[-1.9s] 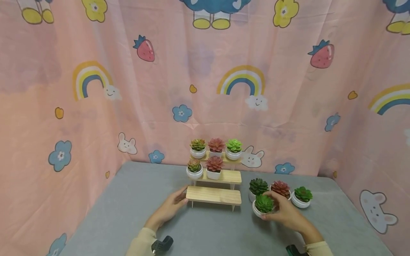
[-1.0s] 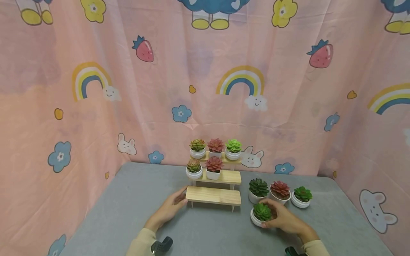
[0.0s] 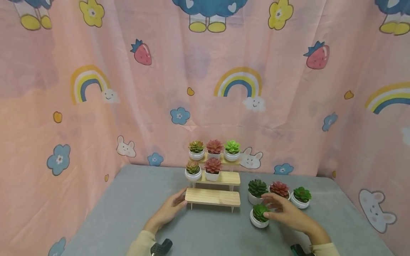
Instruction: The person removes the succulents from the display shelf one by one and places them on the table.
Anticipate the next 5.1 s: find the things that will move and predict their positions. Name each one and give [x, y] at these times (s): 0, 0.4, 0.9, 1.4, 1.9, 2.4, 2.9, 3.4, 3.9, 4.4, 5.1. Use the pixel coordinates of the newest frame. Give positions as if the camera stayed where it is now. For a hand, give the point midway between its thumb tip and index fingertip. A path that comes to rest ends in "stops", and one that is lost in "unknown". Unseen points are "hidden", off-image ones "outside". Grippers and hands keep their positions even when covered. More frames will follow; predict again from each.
red succulent in angular white pot: [212, 169] [212, 169] [212, 169] [212, 169] [212, 169] [212, 169] [213, 170] [214, 172] [223, 177] [243, 185] [278, 193]
right hand: [266, 202] [266, 200] [269, 188] [256, 181] [234, 174] [225, 168] [222, 168] [221, 170] [230, 174] [252, 181] [286, 189]

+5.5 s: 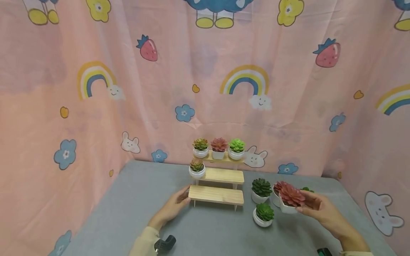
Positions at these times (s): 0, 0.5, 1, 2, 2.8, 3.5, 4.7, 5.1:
red succulent in angular white pot: [291, 199] [293, 209] [292, 215] [291, 217] stops
right hand: [301, 196] [302, 205] [302, 211] [301, 213] [300, 203] [300, 191] [271, 185] [244, 176]

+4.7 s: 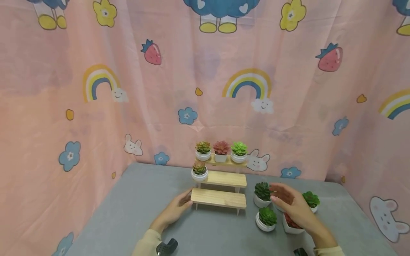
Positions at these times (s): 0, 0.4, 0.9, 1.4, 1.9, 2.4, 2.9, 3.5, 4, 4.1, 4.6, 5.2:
orange-green succulent in round white pot: [200, 171] [200, 171] [200, 171] [200, 171] [199, 170] [200, 173] [207, 177] [229, 188] [266, 193] [274, 195] [295, 202] [309, 208]
right hand: [274, 189] [247, 179] [221, 173] [208, 169] [204, 169] [204, 171] [211, 174] [235, 185] [271, 189] [280, 191] [299, 197] [314, 205]

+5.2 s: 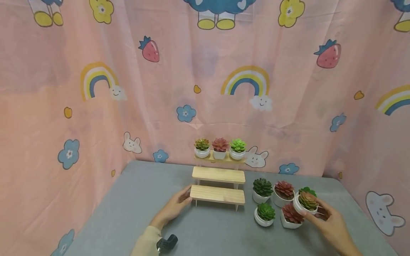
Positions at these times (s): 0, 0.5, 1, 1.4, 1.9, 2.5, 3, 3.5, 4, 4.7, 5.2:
orange-green succulent in round white pot: [306, 203] [319, 212] [319, 219] [318, 222] [320, 223] [323, 224] stops
right hand: [311, 201] [323, 206] [323, 214] [321, 218] [320, 218] [327, 215] [329, 201] [312, 190] [289, 178] [269, 166] [259, 156]

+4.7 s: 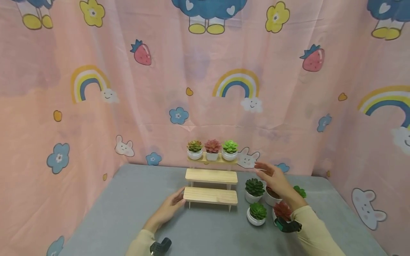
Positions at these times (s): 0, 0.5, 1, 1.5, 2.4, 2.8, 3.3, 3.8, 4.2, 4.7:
lime-green succulent in round white pot: [230, 150] [230, 150] [230, 150] [230, 150] [232, 151] [239, 152] [247, 159] [252, 173] [256, 182] [259, 195]
right hand: [260, 165] [251, 156] [243, 150] [236, 147] [236, 150] [243, 150] [251, 159] [257, 171] [259, 180] [265, 193]

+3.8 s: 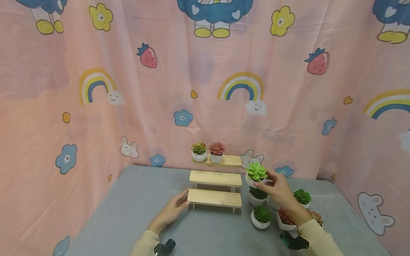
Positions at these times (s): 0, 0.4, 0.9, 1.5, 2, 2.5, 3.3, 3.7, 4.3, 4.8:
lime-green succulent in round white pot: [256, 175] [260, 185] [264, 198] [266, 213] [269, 227] [268, 239] stops
right hand: [262, 173] [264, 182] [270, 195] [270, 209] [274, 223] [273, 236] [280, 229] [269, 197] [244, 167] [233, 153]

